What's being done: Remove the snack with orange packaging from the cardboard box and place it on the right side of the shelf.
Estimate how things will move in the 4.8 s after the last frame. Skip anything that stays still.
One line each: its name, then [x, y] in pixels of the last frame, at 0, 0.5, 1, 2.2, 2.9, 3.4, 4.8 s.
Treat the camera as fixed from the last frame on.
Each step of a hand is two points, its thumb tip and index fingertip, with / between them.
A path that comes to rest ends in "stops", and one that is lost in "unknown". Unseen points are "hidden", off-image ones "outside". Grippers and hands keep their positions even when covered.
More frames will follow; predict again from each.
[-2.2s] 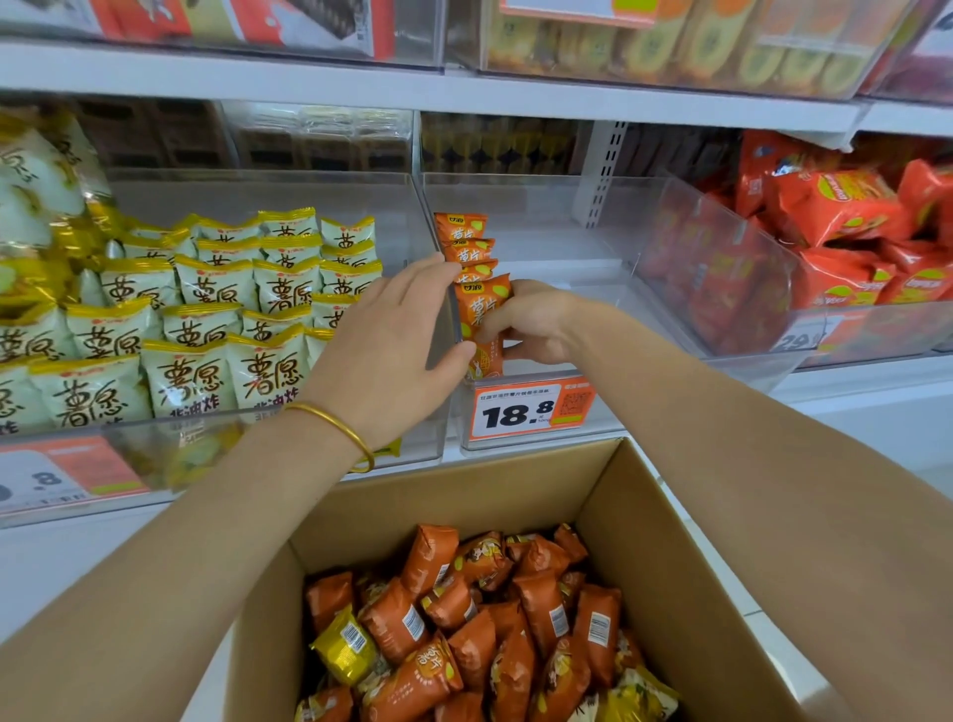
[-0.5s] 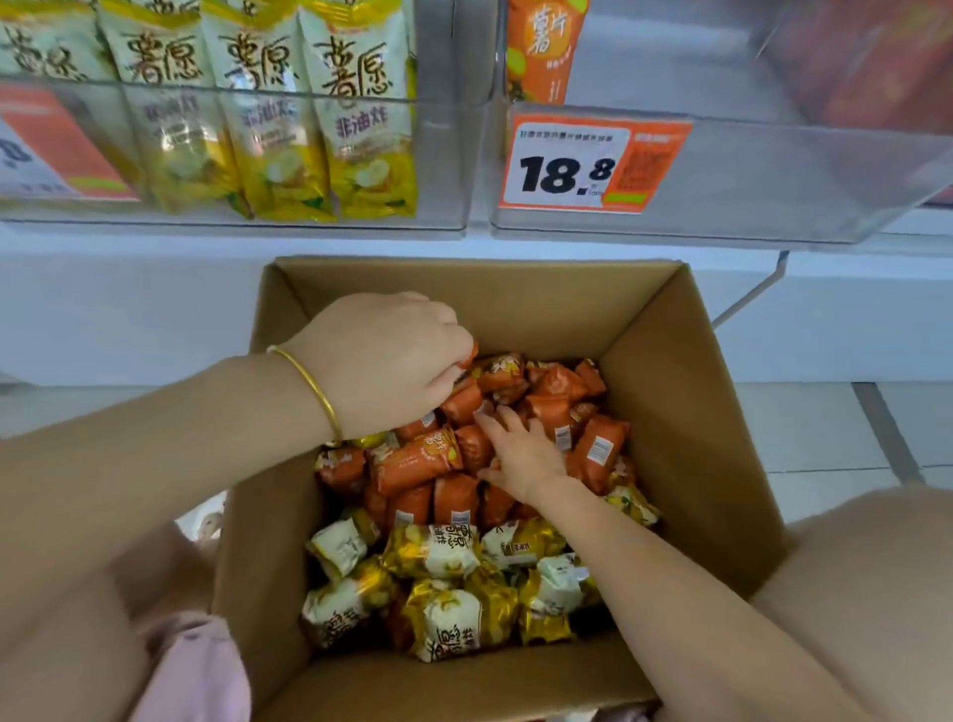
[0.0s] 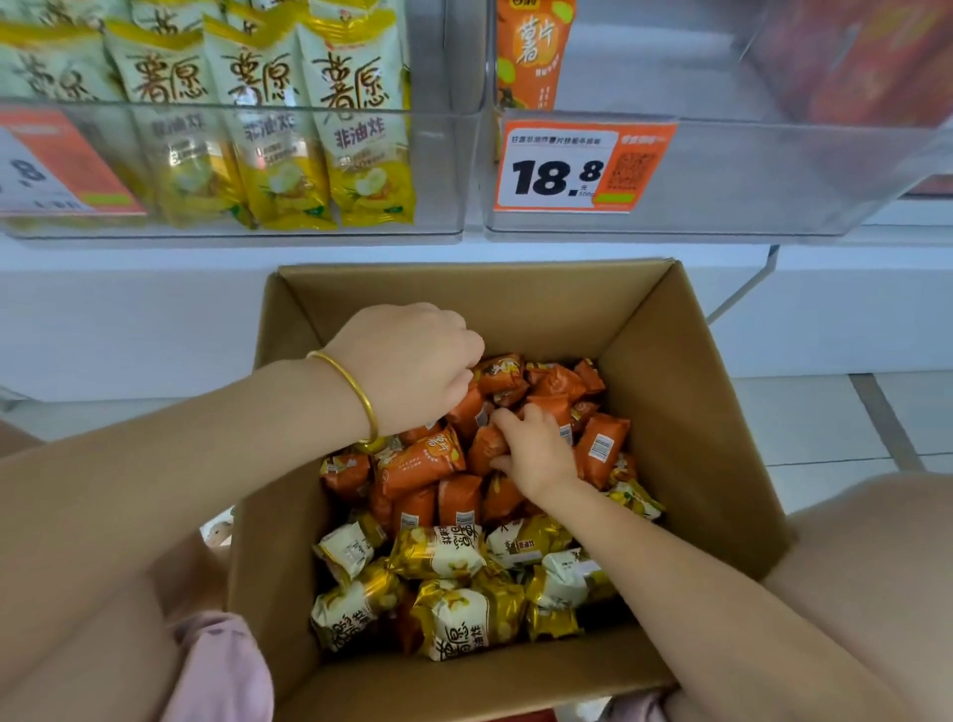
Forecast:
orange snack pack: [468, 405] [501, 370] [470, 331] [469, 353] [580, 307] [609, 51] hidden
orange snack pack: [488, 447] [533, 436] [537, 363] [545, 330] [551, 262] outside [550, 87]
left hand: [480, 354]/[475, 356] [520, 403]/[509, 368] [498, 379]/[455, 324] [501, 311]/[492, 257] [550, 224]/[528, 187] [525, 56]/outside [481, 362]/[495, 357]
right hand: [497, 453]/[493, 410] [533, 394]/[526, 284] [542, 330]/[555, 273] [529, 403]/[529, 298] [551, 287]/[571, 208] [570, 28]/outside [555, 477]/[547, 433]

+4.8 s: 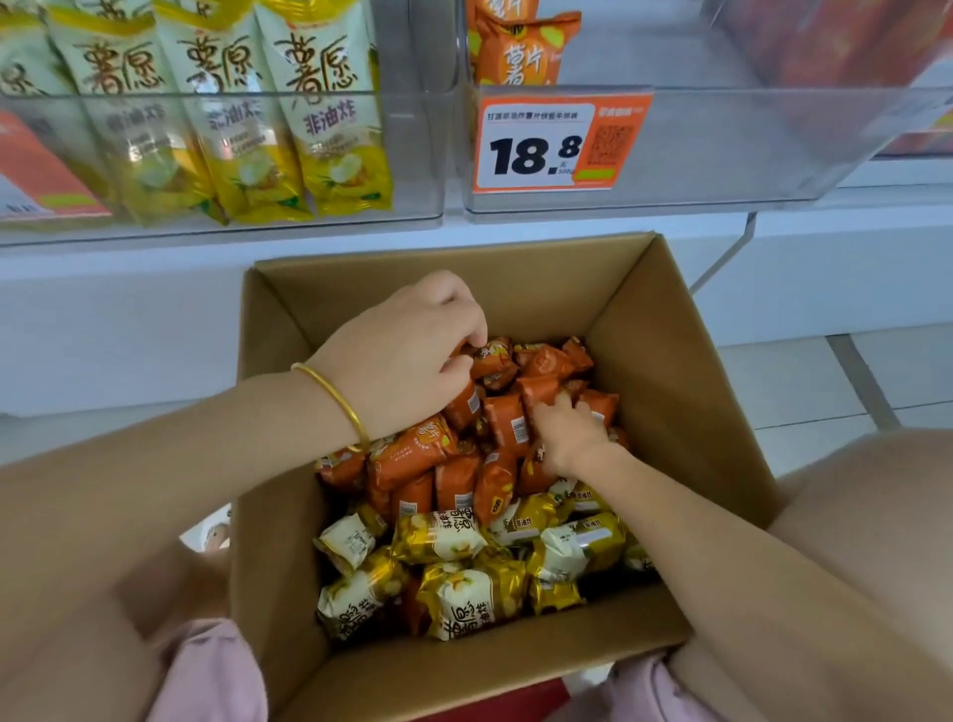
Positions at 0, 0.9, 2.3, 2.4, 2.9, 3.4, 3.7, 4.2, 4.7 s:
orange snack pack: hidden [448, 364] [504, 278] [507, 276] [571, 156] outside [555, 5] [527, 31] hidden
orange snack pack: hidden [498, 415] [517, 377] [527, 381] outside outside outside outside outside
left hand: [471, 347]/[484, 342] [468, 395]/[475, 330] [504, 304]/[494, 264] [509, 301]/[502, 263] [658, 104]/[639, 26] outside outside outside outside
right hand: [549, 456]/[539, 414] [507, 398]/[504, 381] [534, 435]/[523, 341] [550, 434]/[514, 350] [845, 39]/outside outside outside outside [600, 3]/outside

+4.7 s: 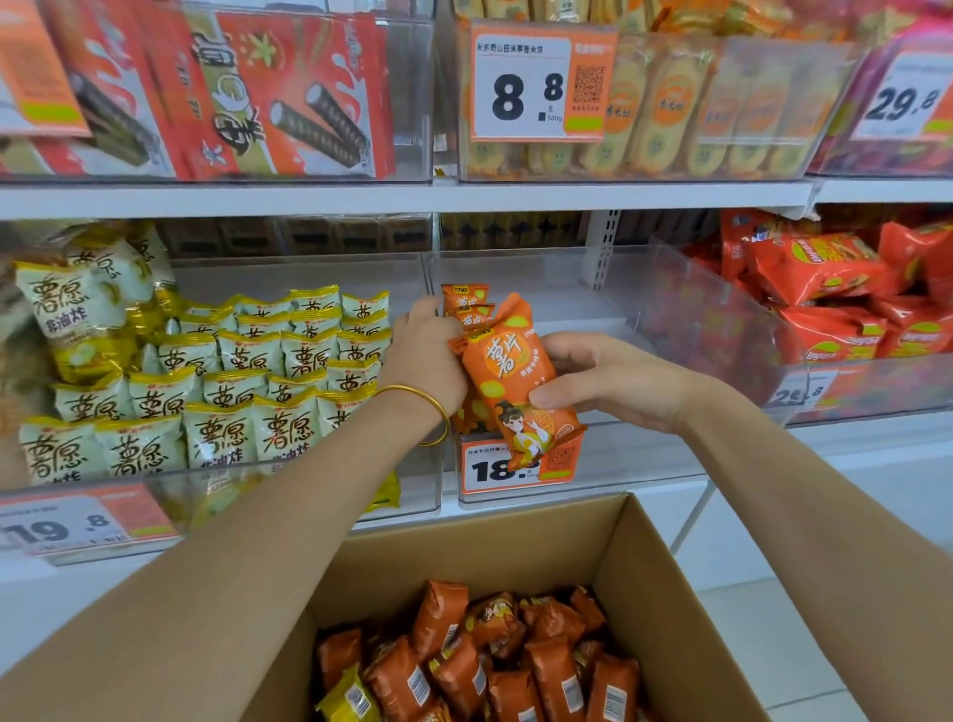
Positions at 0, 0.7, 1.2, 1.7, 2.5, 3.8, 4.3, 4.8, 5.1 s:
orange snack pack: [517, 380] [579, 339] [546, 331] [552, 334] [550, 334] [510, 307] stops
left hand: [459, 349]/[464, 358] [514, 374]/[494, 367] [508, 383]/[500, 364] [528, 396]/[521, 381] [520, 392]/[507, 382] unknown
right hand: [532, 397]/[504, 370] [574, 320]/[547, 344] [543, 315]/[514, 340] [552, 316]/[527, 334] [547, 318]/[523, 332] [504, 319]/[519, 316] [523, 334]/[539, 304] [551, 645]/[533, 634] outside/[510, 654]

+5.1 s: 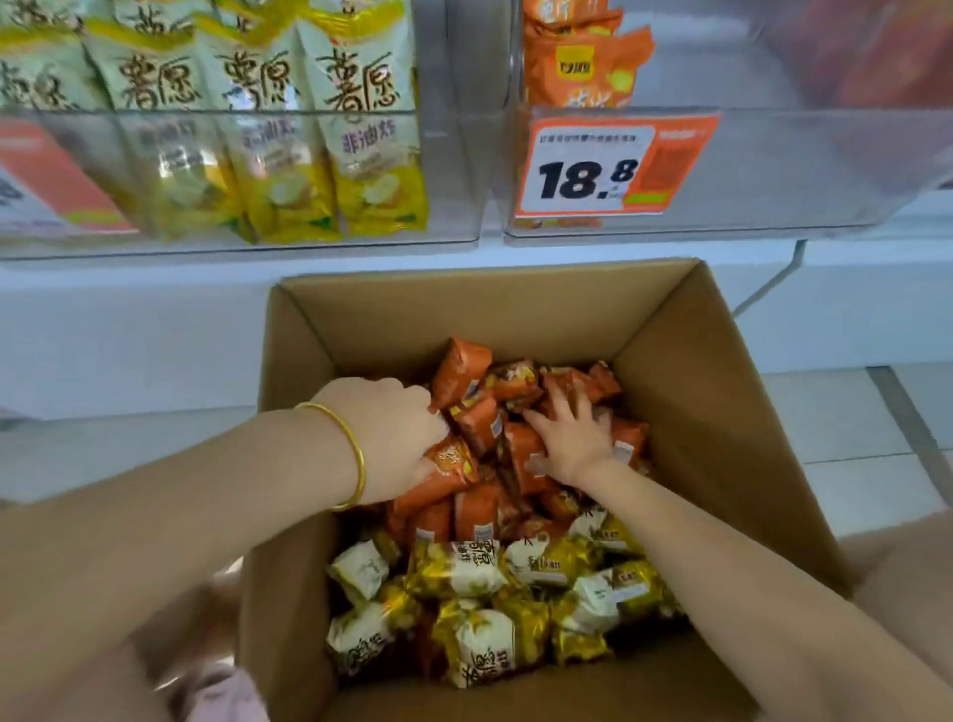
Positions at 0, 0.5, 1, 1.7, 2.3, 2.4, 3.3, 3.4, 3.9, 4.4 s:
orange snack pack: hidden hidden [563, 407] [543, 346] [499, 326] [499, 325] [526, 375] [510, 379] [598, 402] [614, 125]
orange snack pack: [527, 457] [525, 463] [586, 469] [609, 406] [589, 379] [592, 378] [610, 318] [580, 334] [636, 376] outside
left hand: [450, 448]/[453, 424] [471, 443]/[475, 416] [572, 486]/[570, 332] [551, 347]/[594, 372] [496, 311]/[516, 317] [495, 306]/[507, 311] [515, 301]/[504, 319] [512, 297]/[497, 311] [609, 250]/[567, 280] outside
right hand: [526, 460]/[525, 409] [534, 468]/[526, 423] [541, 397]/[556, 370] [615, 305]/[646, 313] [613, 328]/[596, 278] [616, 335]/[595, 284] [627, 328]/[638, 268] [604, 368]/[596, 287] [646, 424]/[550, 302] outside

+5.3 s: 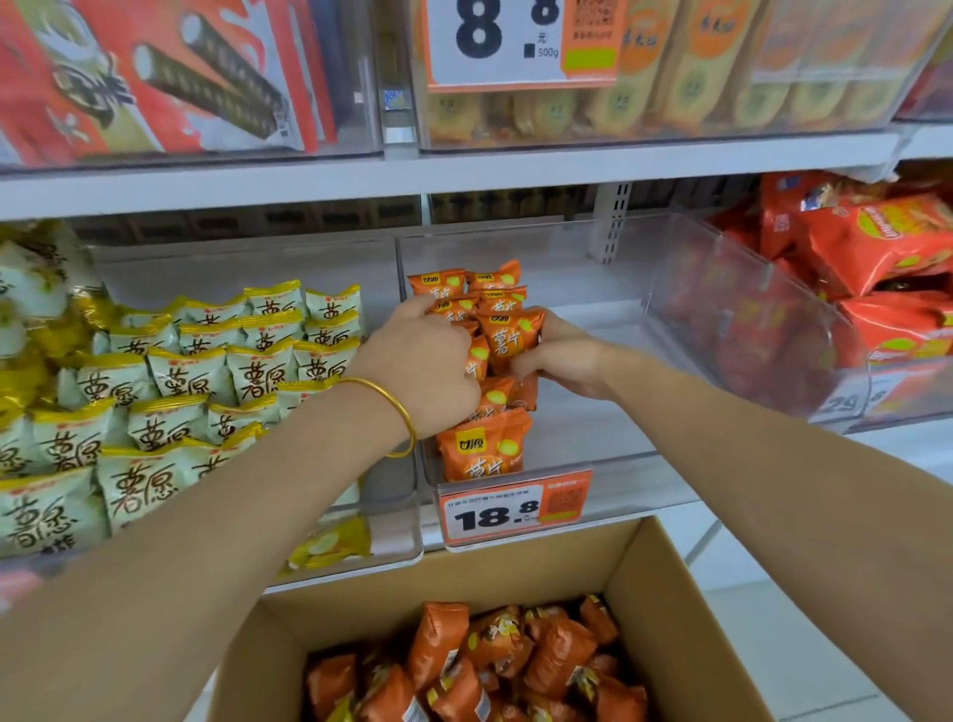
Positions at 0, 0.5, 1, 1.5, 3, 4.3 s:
orange snack pack: [560, 655] [560, 655] [560, 655] [560, 655] hidden outside
left hand: [472, 362]/[460, 363] [472, 354]/[467, 345] [469, 356]/[464, 355] [467, 355]/[449, 349] outside [446, 701]/[441, 615]
right hand: [506, 389]/[486, 353] [508, 381]/[514, 334] [491, 381]/[490, 343] [495, 374]/[533, 312] [535, 687]/[522, 638] [514, 687]/[523, 675]

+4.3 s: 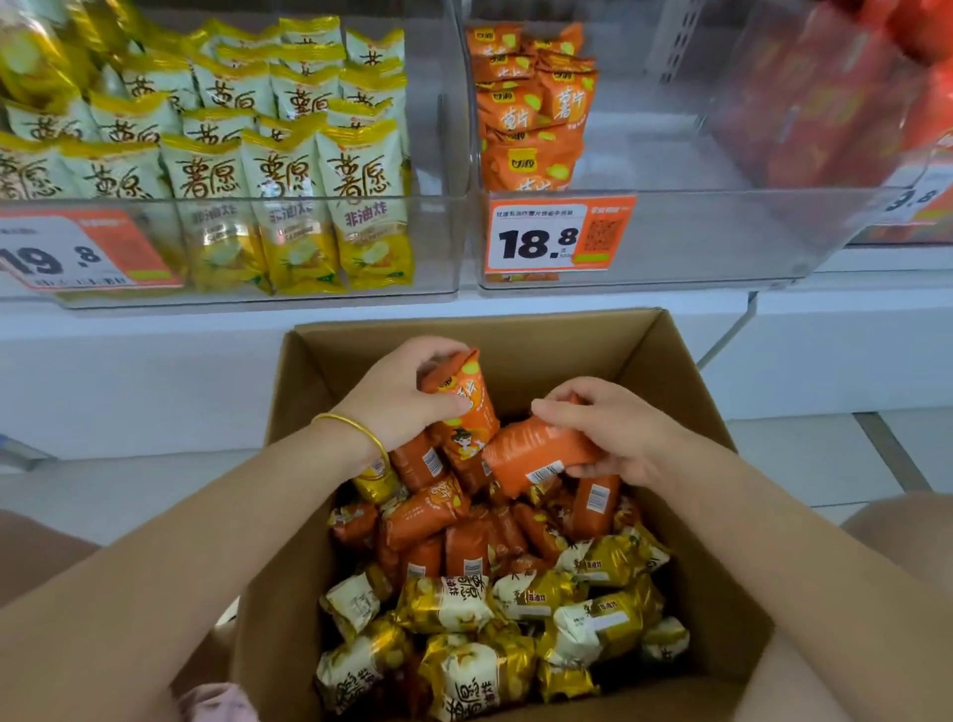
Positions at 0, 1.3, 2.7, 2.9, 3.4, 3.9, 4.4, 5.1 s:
orange snack pack: [462, 405] [467, 393] [486, 357] [524, 322] outside [584, 99] [573, 118] [603, 91]
orange snack pack: [539, 451] [504, 437] [523, 433] [556, 433] [659, 99] [589, 161] [589, 167] [619, 140]
left hand: [472, 400]/[472, 341] [487, 384]/[481, 353] [502, 347]/[494, 320] [526, 329]/[528, 287] [552, 99]/[544, 93] [548, 114]/[512, 129] [543, 111]/[515, 131] [490, 420]/[495, 429]
right hand: [528, 403]/[534, 403] [521, 377]/[492, 416] [510, 451]/[502, 357] [553, 443]/[517, 343] [640, 99]/[643, 16] [570, 185]/[601, 113] [575, 196]/[587, 111] [588, 339]/[571, 302]

